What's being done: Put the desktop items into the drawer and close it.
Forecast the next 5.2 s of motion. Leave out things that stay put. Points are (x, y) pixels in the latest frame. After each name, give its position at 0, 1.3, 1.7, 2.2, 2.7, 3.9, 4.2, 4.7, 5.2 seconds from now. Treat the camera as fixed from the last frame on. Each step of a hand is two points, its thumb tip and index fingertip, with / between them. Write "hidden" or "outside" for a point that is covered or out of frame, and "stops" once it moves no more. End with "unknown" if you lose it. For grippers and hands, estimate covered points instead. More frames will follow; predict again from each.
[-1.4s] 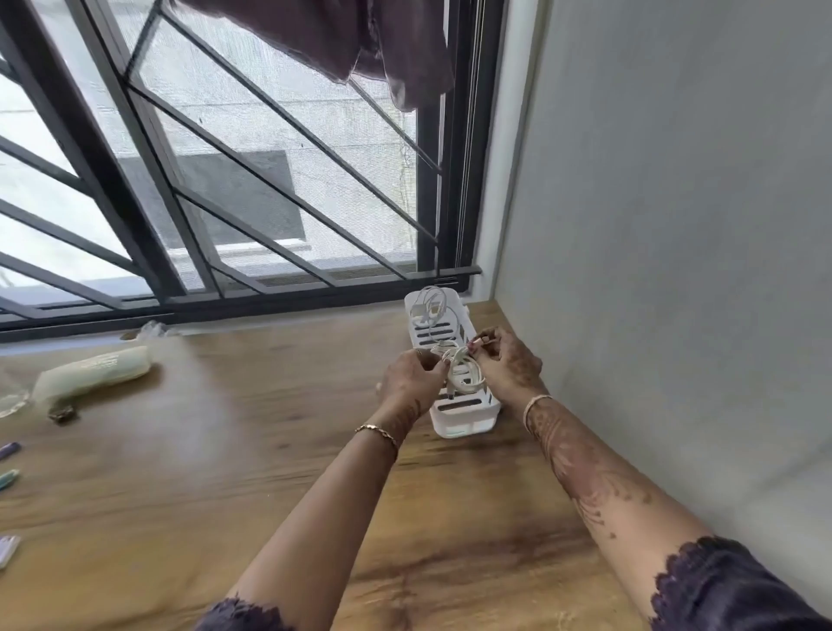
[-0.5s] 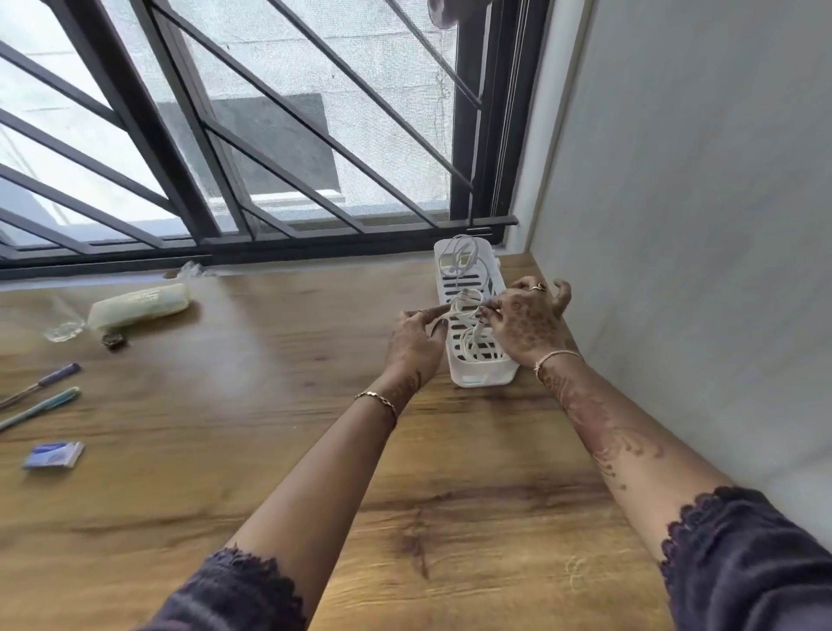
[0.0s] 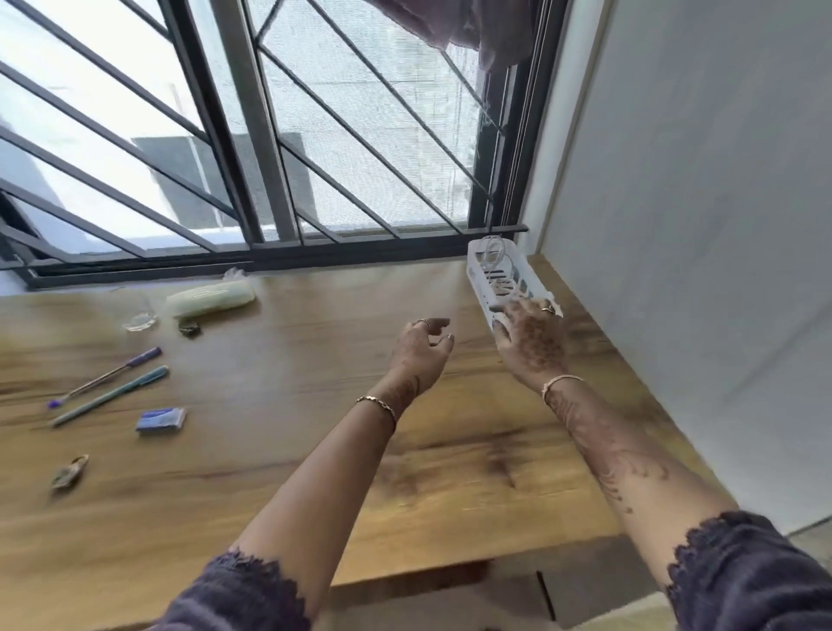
wooden desk drawer: hidden (494, 509) (493, 508) (486, 539) (479, 572) outside stops
small blue and white box: (161, 420) (161, 420) (161, 420) (161, 420) (161, 420) (161, 420) (161, 420) (156, 422) (144, 433)
left hand: (445, 341)/(445, 328) (286, 575)/(297, 532) (285, 573)/(298, 532) outside/(279, 630) outside outside outside/(16, 539) (54, 492)/(72, 446) (81, 492)/(95, 462)
right hand: (490, 326)/(489, 313) (429, 573)/(399, 547) (435, 602)/(405, 578) outside outside outside/(261, 615) (110, 543)/(148, 492) (145, 437)/(174, 389) (142, 450)/(162, 425)

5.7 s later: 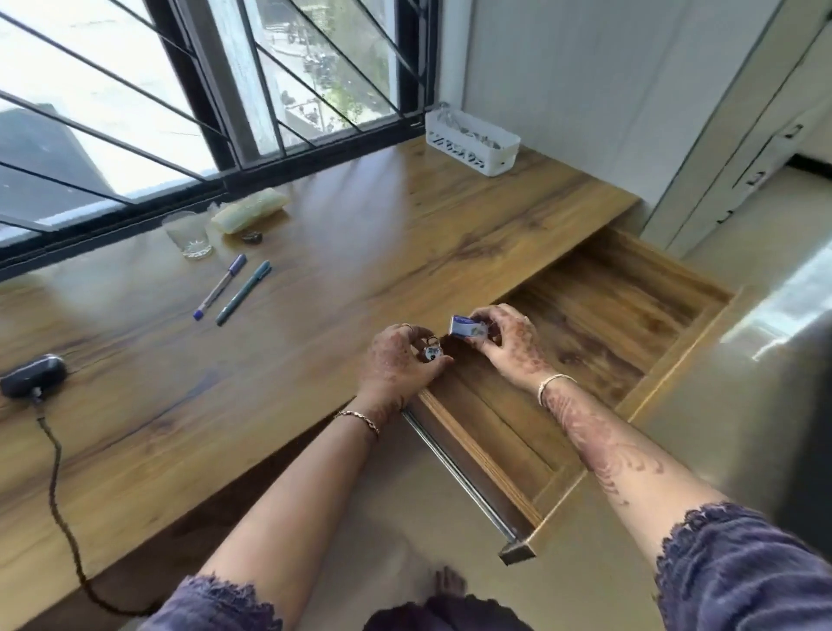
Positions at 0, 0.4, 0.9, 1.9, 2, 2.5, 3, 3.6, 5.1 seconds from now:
small metal padlock: (432, 350) (482, 401) (482, 413) (482, 437) stops
small blue and white box: (468, 328) (505, 396) (508, 407) (508, 414) stops
pen with purple-blue cap: (220, 286) (220, 286) (220, 286) (220, 286) (220, 286) (220, 286) (236, 280) (352, 310) hidden
teal pen: (243, 293) (243, 293) (243, 293) (243, 293) (243, 293) (243, 293) (259, 303) (390, 303) (466, 377)
left hand: (451, 358)/(434, 338) (507, 404)/(466, 393) (510, 433)/(473, 416) (457, 327)/(421, 321) (410, 311)/(378, 305) (225, 295)/(217, 287) (225, 291)/(229, 288) (355, 320)/(354, 314) (454, 390)/(441, 377)
right hand: (469, 342)/(471, 322) (514, 399)/(506, 384) (520, 401)/(502, 386) (483, 349)/(476, 317) (452, 332)/(447, 302) (289, 300)/(278, 282) (255, 285)/(266, 280) (382, 306)/(384, 295) (471, 376)/(472, 368)

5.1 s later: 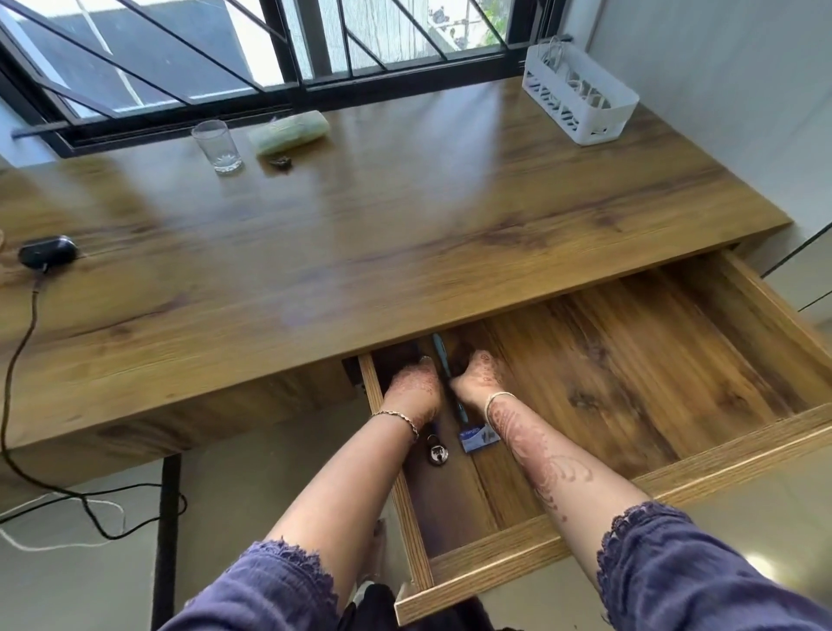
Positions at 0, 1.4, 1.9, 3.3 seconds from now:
teal pen: (450, 379) (456, 396) stops
pale yellow rectangular case: (289, 133) (289, 133) (289, 133) (330, 170)
small dark hair clip: (279, 163) (279, 163) (279, 163) (368, 194)
left hand: (424, 389)/(422, 369) (261, 233)/(262, 228) (246, 166)/(254, 145) (316, 198)/(302, 175)
right hand: (454, 380)/(462, 371) (343, 234)/(351, 214) (283, 178)/(307, 157) (363, 206)/(370, 193)

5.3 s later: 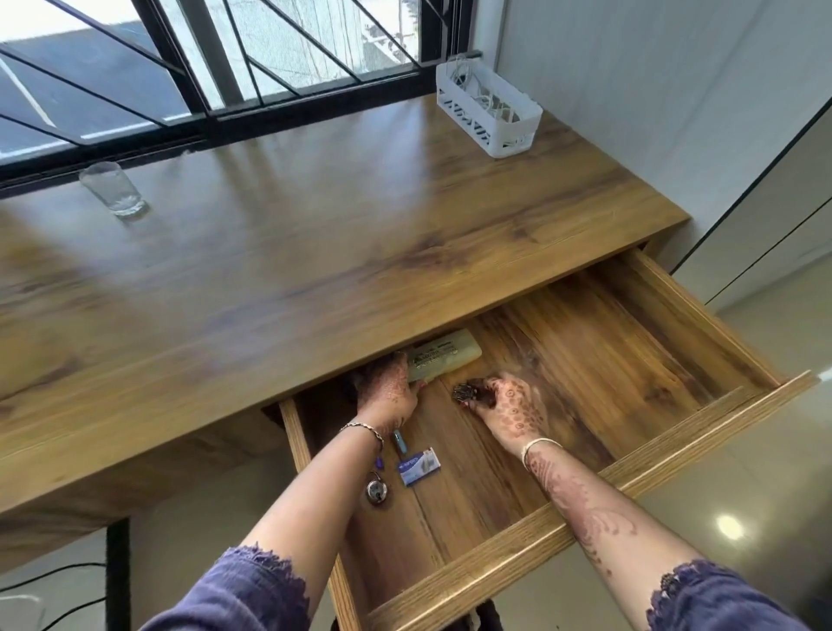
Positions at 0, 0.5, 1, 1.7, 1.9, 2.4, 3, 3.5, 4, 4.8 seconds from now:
wooden desk drawer: (533, 423) (533, 423) (533, 423) (533, 423) (533, 423) (533, 423) (533, 423) (533, 423) (533, 423) (516, 435)
small dark hair clip: hidden (464, 395) hidden hidden hidden hidden hidden hidden hidden (470, 414)
small clear drinking glass: (113, 190) (113, 190) (113, 190) (113, 190) (113, 190) (121, 186) (261, 231) (459, 377) (500, 436) (491, 445)
left hand: (421, 379)/(406, 350) (415, 388)/(399, 347) (356, 356)/(345, 328) (112, 216)/(80, 207) (123, 205)/(91, 196) (138, 202)/(119, 188) (285, 254)/(260, 215) (479, 400)/(460, 347) (510, 464)/(495, 406) (596, 561)/(576, 455)

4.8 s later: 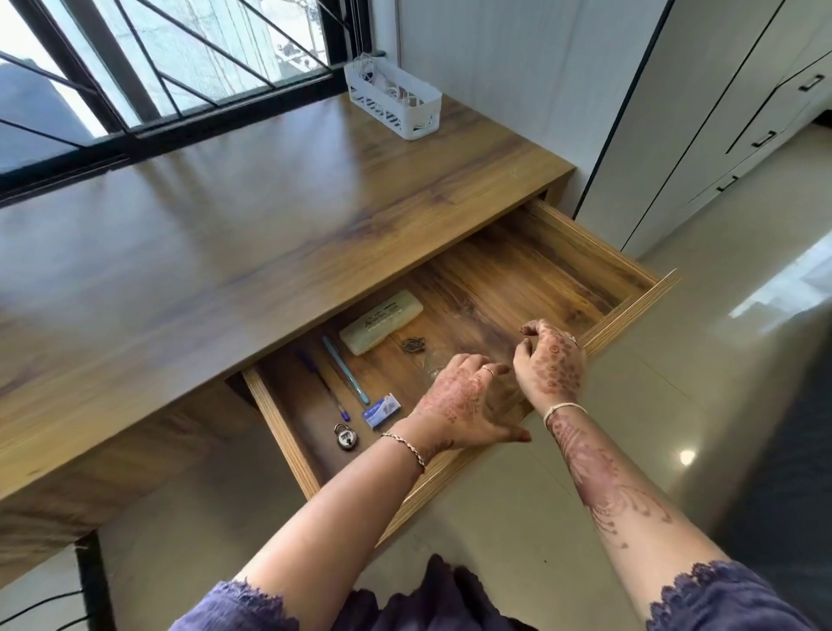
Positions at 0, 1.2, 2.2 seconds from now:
wooden desk drawer: (455, 358) (419, 309) (428, 281)
left hand: (528, 434)/(505, 363) (416, 315)/(391, 245) (384, 287)/(356, 240)
right hand: (527, 336)/(524, 326) (434, 266)/(480, 290) (391, 242)/(449, 268)

